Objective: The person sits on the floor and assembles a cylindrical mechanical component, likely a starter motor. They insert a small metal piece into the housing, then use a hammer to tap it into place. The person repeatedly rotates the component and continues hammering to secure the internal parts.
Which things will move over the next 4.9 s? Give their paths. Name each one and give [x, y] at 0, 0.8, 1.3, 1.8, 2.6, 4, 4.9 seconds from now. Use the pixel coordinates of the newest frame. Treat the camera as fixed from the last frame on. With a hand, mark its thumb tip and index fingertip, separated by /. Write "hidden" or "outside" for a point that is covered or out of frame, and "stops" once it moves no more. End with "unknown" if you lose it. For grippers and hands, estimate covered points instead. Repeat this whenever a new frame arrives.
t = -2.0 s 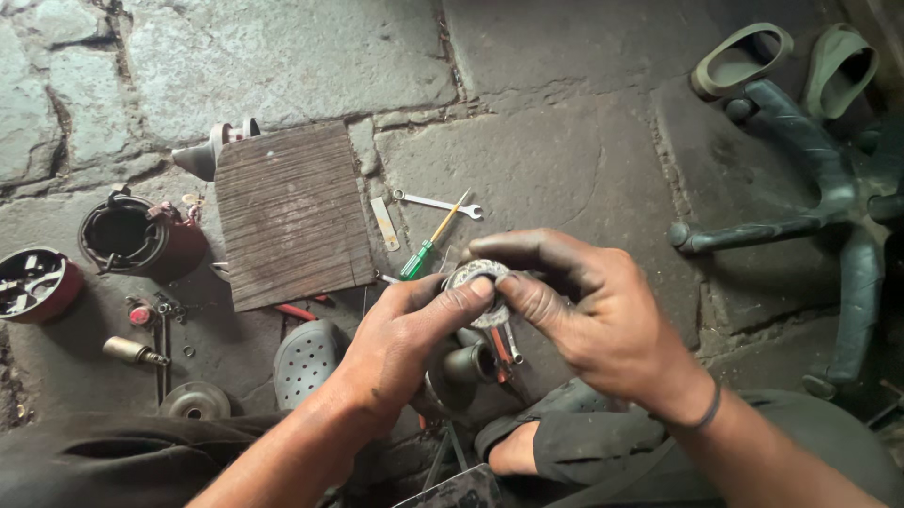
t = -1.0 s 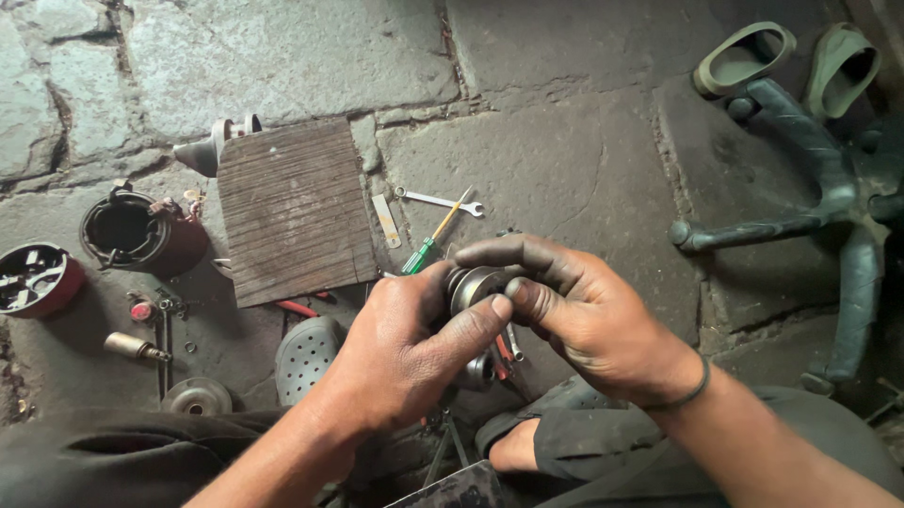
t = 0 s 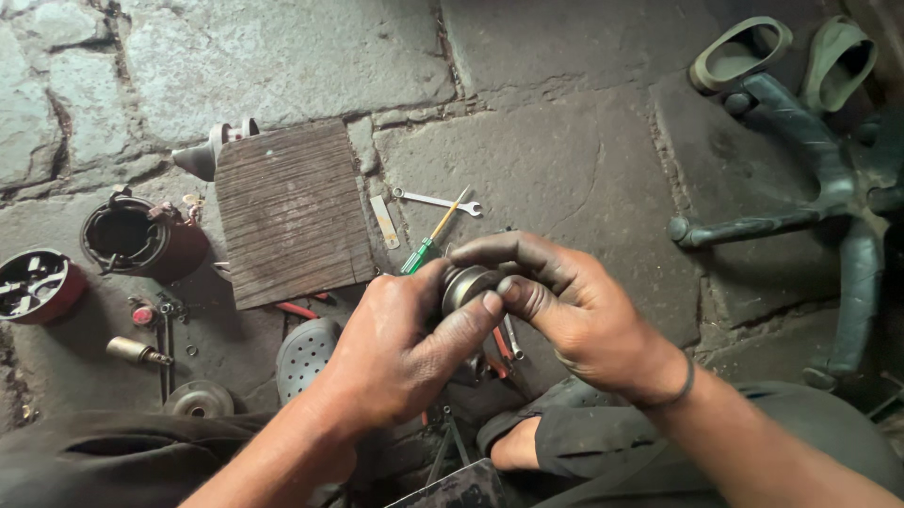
metal pinion drive gear: [466, 368] [497, 357] [482, 359] [473, 339] [335, 246] hidden [498, 300]
round metal collar: [475, 292] [470, 290] [483, 285] [506, 261] [551, 242] [480, 282] [560, 210]
coil spring: [456, 284] [462, 284] [480, 286] [490, 262] [503, 225] [435, 267] [546, 220]
left hand: [496, 304]/[485, 281] [495, 290]/[490, 296] [446, 261]/[464, 300] [431, 255]/[460, 299] [340, 237]/[369, 247] [400, 219]/[409, 266] [354, 204]/[387, 233]
right hand: [499, 290]/[465, 265] [478, 329]/[456, 251] [467, 319]/[465, 248] [518, 272]/[489, 229] [579, 240]/[511, 204] [483, 310]/[458, 253] [584, 218]/[533, 179]

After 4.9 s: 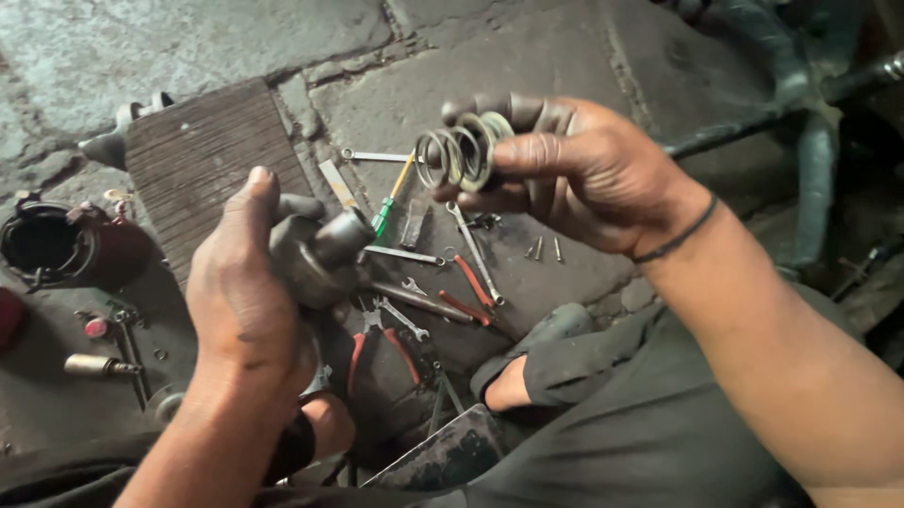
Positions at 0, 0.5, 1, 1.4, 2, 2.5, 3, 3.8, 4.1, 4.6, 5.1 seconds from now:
metal pinion drive gear: [316, 257] [397, 216] [576, 162] [555, 155] [548, 155] [506, 217] stops
round metal collar: [483, 148] outside [648, 110] [582, 141] [529, 218] stops
coil spring: [442, 158] [543, 162] [586, 164] [585, 170] [583, 176] [564, 184] [550, 227] stops
left hand: [253, 177]/[302, 205] [285, 186]/[315, 197] [537, 241]/[508, 214] [516, 223]/[497, 194] [511, 229]/[490, 183] [475, 229]/[455, 189] [689, 378]/[663, 373] [295, 373]/[296, 375] [323, 406]/[299, 388] [284, 389]/[277, 355] [339, 364]/[334, 339]
right hand: [504, 152]/[448, 118] [773, 55]/[724, 25] [551, 219]/[557, 189] [540, 225]/[529, 196] [539, 229]/[559, 210] [545, 230]/[556, 218] [627, 255]/[631, 230] [501, 458]/[466, 403] [407, 357]/[390, 315] [461, 369]/[455, 335] [550, 299]/[545, 271]

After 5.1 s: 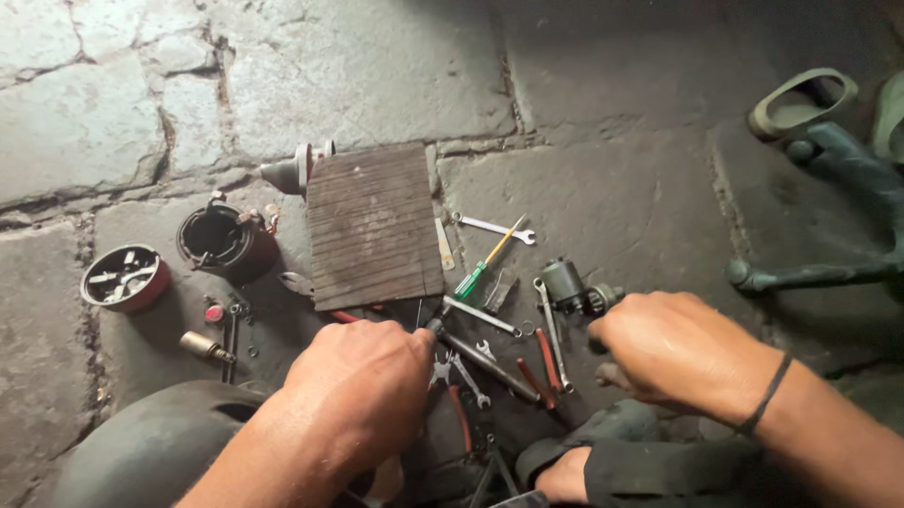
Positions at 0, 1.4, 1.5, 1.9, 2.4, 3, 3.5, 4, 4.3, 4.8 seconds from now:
cylindrical starter solenoid: [564, 285] [564, 285] [558, 273] [543, 236] [585, 281] [526, 328] [523, 297] [520, 330] [525, 348] [526, 360]
left hand: [405, 385]/[404, 363] [432, 355]/[417, 312] [435, 367]/[416, 316] [407, 371]/[393, 322] [452, 346]/[448, 261] [539, 371]/[530, 271] [540, 367]/[540, 280] [537, 397]/[555, 308] [530, 416]/[571, 329] [534, 420]/[560, 326]
right hand: [610, 378]/[609, 350] [575, 292]/[594, 275] [559, 284]/[582, 267] [542, 278]/[571, 248] [568, 274]/[568, 271] [637, 313]/[554, 279] [568, 329]/[560, 262] [578, 334]/[558, 274] [587, 335]/[558, 291] [593, 347]/[567, 301]

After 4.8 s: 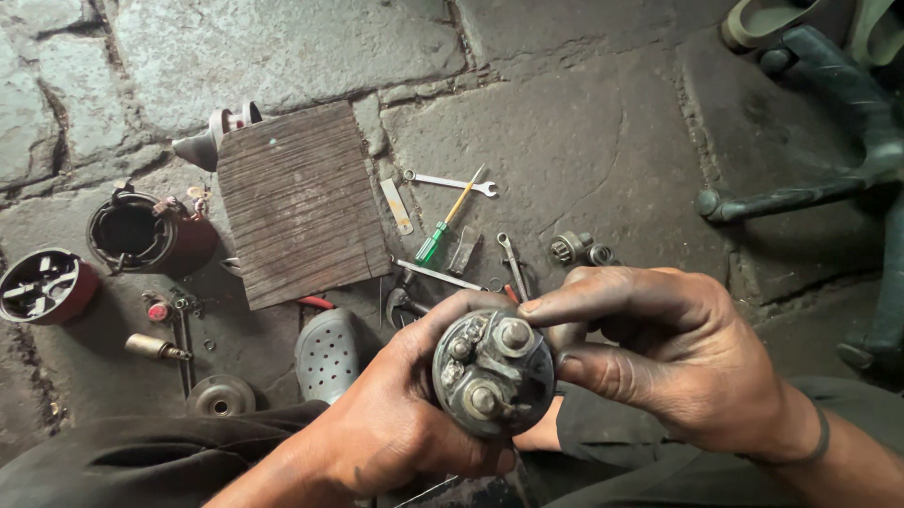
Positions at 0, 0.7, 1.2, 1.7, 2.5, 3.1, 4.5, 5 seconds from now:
cylindrical starter solenoid: [492, 373] [496, 340] [549, 372] [551, 379] [525, 333] [522, 306] [495, 345] [471, 335]
left hand: [503, 464]/[527, 337] [516, 395]/[468, 301] [570, 434]/[531, 303] [575, 448]/[536, 318] [549, 395]/[494, 286] [507, 365]/[473, 258] [515, 401]/[497, 302] [499, 359]/[499, 288]
right hand: [568, 374]/[533, 318] [548, 311]/[507, 294] [541, 273]/[509, 308] [546, 265]/[505, 304] [578, 264]/[512, 283] [597, 307]/[541, 252] [551, 393]/[522, 298] [511, 300]/[516, 288]

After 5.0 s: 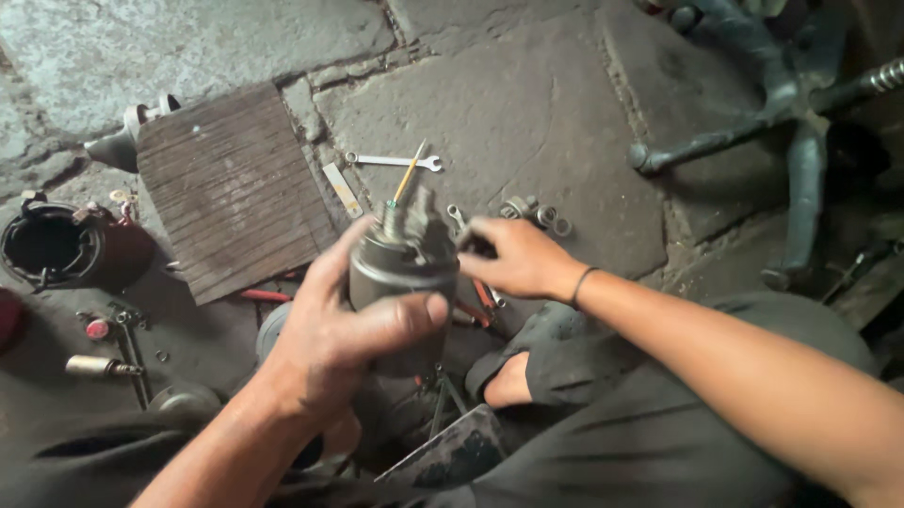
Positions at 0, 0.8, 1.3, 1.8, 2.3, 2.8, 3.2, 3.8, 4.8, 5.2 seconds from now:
cylindrical starter solenoid: [404, 289] [241, 319] [230, 309] [267, 249] [305, 267] [304, 287] [296, 285] [336, 305] [319, 300] [332, 308]
red-handled pliers: hidden hidden [399, 347] [396, 289] [371, 266] [394, 267] hidden hidden hidden hidden
left hand: [433, 307]/[430, 241] [198, 241]/[253, 244] [192, 223]/[255, 229] [358, 285]/[304, 197] [363, 316]/[300, 198] [360, 342]/[337, 228] [346, 326]/[301, 213] [389, 328]/[329, 229] [382, 341]/[337, 240] [381, 349]/[338, 238]
right hand: [459, 261]/[464, 249] [393, 341]/[406, 332] [376, 312]/[370, 300] [505, 227]/[446, 212] [467, 260]/[449, 217] [514, 269]/[511, 184] [502, 273]/[427, 170] [483, 270]/[415, 208] [482, 283]/[408, 214] [498, 282]/[417, 215]

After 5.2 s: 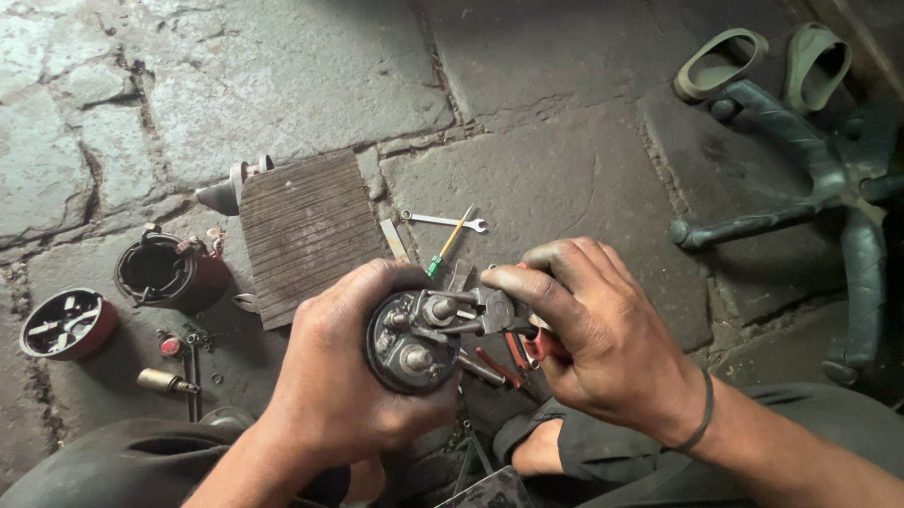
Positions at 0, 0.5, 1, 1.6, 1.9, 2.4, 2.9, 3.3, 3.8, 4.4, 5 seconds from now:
cylindrical starter solenoid: [412, 341] [412, 346] [402, 341] [373, 312] [294, 295] [236, 297] [35, 378] [58, 366] [155, 343] [223, 354] [285, 327]
red-handled pliers: [508, 312] [505, 317] [498, 316] [503, 331] [501, 335] [489, 341] [464, 351] stops
metal claw hammer: [480, 371] [480, 371] [480, 371] [480, 371] [480, 371] [480, 371] [480, 371] [480, 371] [480, 371] [410, 369] [413, 402]
left hand: [448, 381]/[424, 285] [454, 393]/[434, 299] [433, 396]/[426, 318] [421, 349]/[406, 299] [303, 246]/[300, 251] [204, 222]/[218, 224] outside outside/[37, 304] [91, 286]/[129, 269] [195, 330]/[293, 305] [296, 306]/[312, 272]
right hand: [548, 336]/[489, 272] [545, 336]/[503, 282] [540, 332]/[500, 286] [489, 327]/[490, 320] [493, 345]/[495, 326] [480, 344]/[496, 290] [430, 374]/[432, 328] [396, 440]/[375, 404] [469, 354]/[456, 332] [438, 371]/[444, 347] [419, 349]/[418, 338]

